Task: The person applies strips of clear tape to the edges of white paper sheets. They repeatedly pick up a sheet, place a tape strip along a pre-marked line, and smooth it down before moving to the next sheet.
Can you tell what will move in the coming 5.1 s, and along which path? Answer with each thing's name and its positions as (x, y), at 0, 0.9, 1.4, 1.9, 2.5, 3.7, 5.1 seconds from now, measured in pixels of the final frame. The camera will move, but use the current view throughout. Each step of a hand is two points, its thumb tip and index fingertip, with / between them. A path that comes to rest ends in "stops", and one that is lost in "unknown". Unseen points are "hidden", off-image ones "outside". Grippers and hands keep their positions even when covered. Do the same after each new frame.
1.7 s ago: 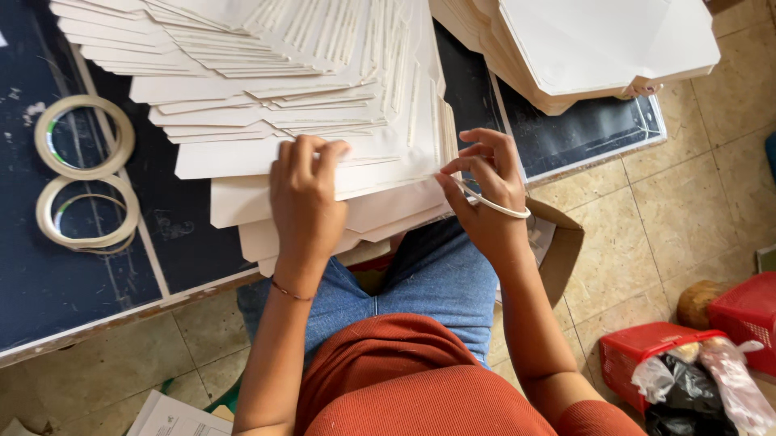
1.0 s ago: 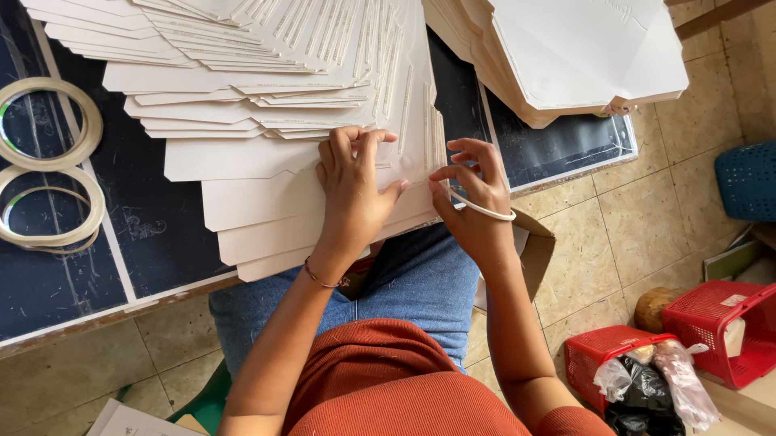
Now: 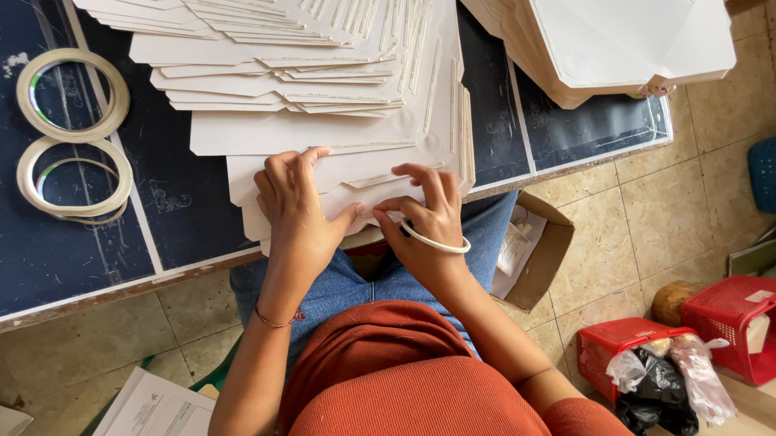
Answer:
thin white tape roll: (435, 236) (509, 203) (545, 198) (493, 219) (492, 221) (512, 206) (458, 231)
left hand: (359, 215)/(325, 153) (352, 198)/(344, 171) (366, 212)/(345, 169) (352, 203)/(342, 174) (357, 206)/(343, 173) (443, 197)/(425, 143) (368, 179)/(358, 130)
right hand: (377, 209)/(384, 209) (449, 182)/(462, 184) (484, 172)/(495, 169) (426, 204)/(444, 209) (429, 201)/(446, 207) (461, 182)/(478, 183) (395, 209)/(402, 205)

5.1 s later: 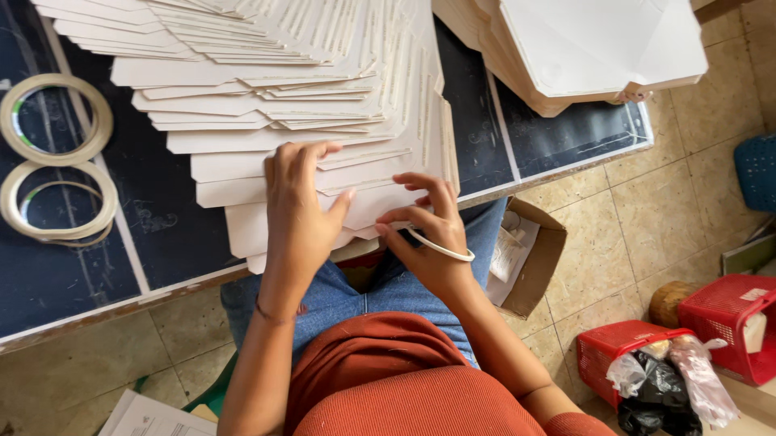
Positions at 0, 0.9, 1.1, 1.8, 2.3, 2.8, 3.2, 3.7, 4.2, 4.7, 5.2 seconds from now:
thin white tape roll: (439, 243) (505, 211) (500, 210) (513, 205) (488, 210) (457, 250) (420, 256) (498, 214) (514, 211) (485, 203) (484, 234)
fanned stack of white paper sheets: (285, 103) (285, 103) (285, 103) (288, 79) (287, 107) (287, 107) (287, 107) (287, 107) (289, 98) (288, 106) (288, 106)
left hand: (350, 196)/(338, 148) (348, 229)/(320, 178) (355, 230)/(330, 181) (325, 152)/(336, 142) (410, 189)/(393, 131) (383, 189)/(366, 137) (352, 233)/(314, 172) (355, 231)/(324, 170) (341, 155)/(349, 154) (405, 187)/(380, 109) (416, 187)/(378, 115)
right hand: (377, 224)/(383, 220) (447, 193)/(459, 195) (442, 198)/(459, 200) (456, 164)/(468, 167) (434, 181)/(441, 186) (396, 221)/(401, 218) (356, 224)/(365, 225) (442, 195)/(457, 199) (450, 168)/(466, 172) (433, 178)/(440, 174) (435, 197)/(437, 196)

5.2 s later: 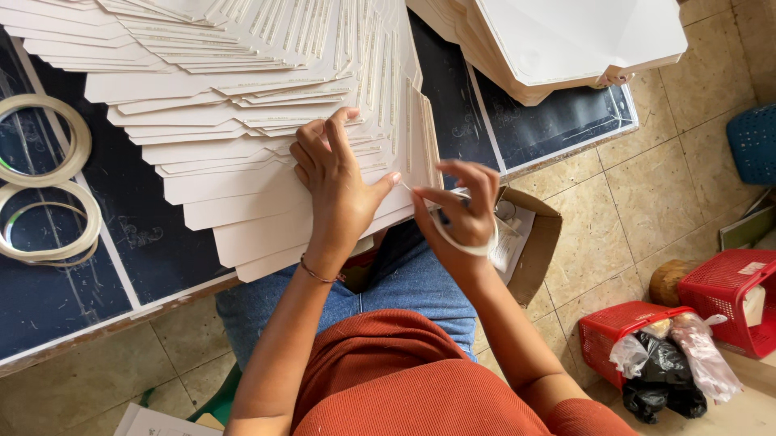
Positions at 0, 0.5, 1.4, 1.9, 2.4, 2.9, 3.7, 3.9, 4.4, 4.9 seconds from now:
thin white tape roll: (464, 226) (409, 237) (477, 207) (474, 189) (468, 207) (425, 238) (497, 200) (491, 199) (500, 201) (473, 200)
left hand: (397, 183)/(353, 113) (327, 230)/(286, 163) (394, 213)/(362, 147) (308, 157)/(323, 144) (395, 185)/(365, 141) (335, 215)/(301, 148) (336, 232)/(297, 168) (342, 229)/(306, 166) (332, 197)/(339, 175) (390, 186)/(371, 121)
right hand: (414, 192)/(416, 192) (345, 226)/(352, 224) (425, 193)/(440, 191) (414, 163)/(426, 163) (412, 182)/(417, 184) (354, 226)/(356, 219) (433, 182)/(448, 182) (424, 187)/(445, 184) (425, 164)/(450, 172) (424, 175)/(429, 175)

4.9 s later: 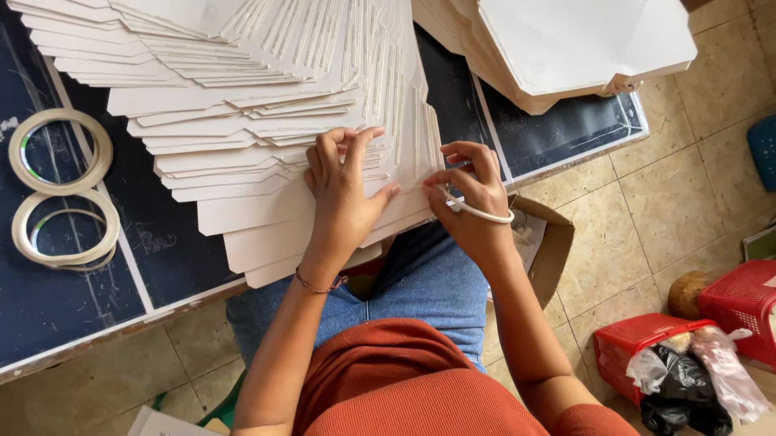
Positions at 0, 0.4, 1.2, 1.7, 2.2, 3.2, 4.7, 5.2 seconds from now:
thin white tape roll: (479, 208) (488, 246) (448, 234) (484, 211) (473, 194) (408, 249) (458, 202) (467, 235)
left hand: (396, 194)/(378, 131) (406, 193)/(377, 144) (344, 238)/(307, 177) (424, 215)/(405, 162) (379, 212)/(362, 141) (330, 240)/(296, 179) (379, 191)/(367, 136) (398, 194)/(363, 140)
right hand: (430, 183)/(435, 183) (432, 215)/(433, 215) (388, 214)/(397, 215) (430, 196)/(446, 197) (417, 176)/(425, 174) (344, 240)/(349, 237) (408, 184)/(415, 181) (414, 200)/(417, 201)

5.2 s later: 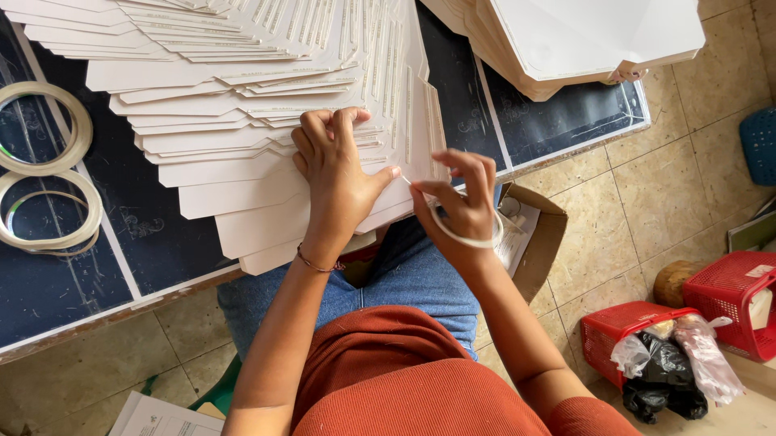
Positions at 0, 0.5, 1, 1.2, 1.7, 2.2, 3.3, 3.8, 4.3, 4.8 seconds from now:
thin white tape roll: (468, 223) (414, 234) (489, 196) (486, 196) (493, 192) (472, 190) (433, 228) (477, 201) (469, 191) (469, 195)
fanned stack of white paper sheets: (264, 102) (264, 102) (264, 102) (264, 102) (257, 93) (265, 103) (265, 103) (265, 103) (259, 83) (268, 100)
left hand: (396, 180)/(362, 122) (333, 222)/(299, 161) (339, 225)/(302, 163) (362, 216)/(330, 143) (330, 138)/(354, 115) (394, 175)/(369, 103) (338, 225)/(298, 155) (388, 205)/(365, 137) (317, 134)/(335, 130) (398, 175)/(371, 122)
right hand: (414, 186)/(417, 187) (350, 220)/(355, 217) (430, 178)/(444, 180) (428, 181)/(445, 182) (425, 154)/(443, 155) (419, 169)/(425, 170) (373, 209)/(383, 209) (427, 184)/(441, 184) (412, 162)/(421, 161) (419, 168)/(422, 168)

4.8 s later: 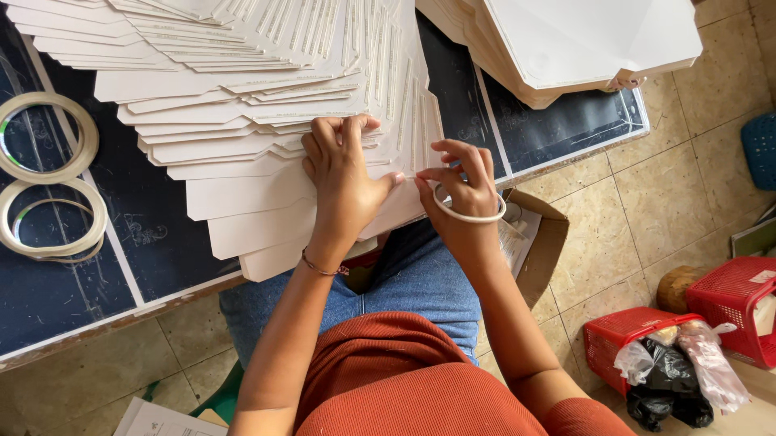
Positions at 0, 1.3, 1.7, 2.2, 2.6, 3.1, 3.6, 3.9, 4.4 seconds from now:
thin white tape roll: (469, 202) (476, 209) (481, 207) (451, 193) (469, 204) (450, 233) (453, 230) (514, 201) (513, 208)
left hand: (398, 182)/(372, 130) (334, 229)/(289, 168) (427, 224)/(398, 155) (371, 186)/(359, 132) (392, 186)/(362, 137) (364, 223)/(336, 168) (364, 236)/(333, 186) (367, 237)/(340, 191) (451, 214)/(419, 169)
right hand: (419, 175)/(423, 175) (419, 190)/(434, 194) (429, 183)/(440, 185) (401, 180)/(407, 180) (419, 178)/(424, 182) (388, 227)/(398, 225) (392, 217)/(396, 212) (453, 189)/(469, 191) (453, 181)/(467, 184)

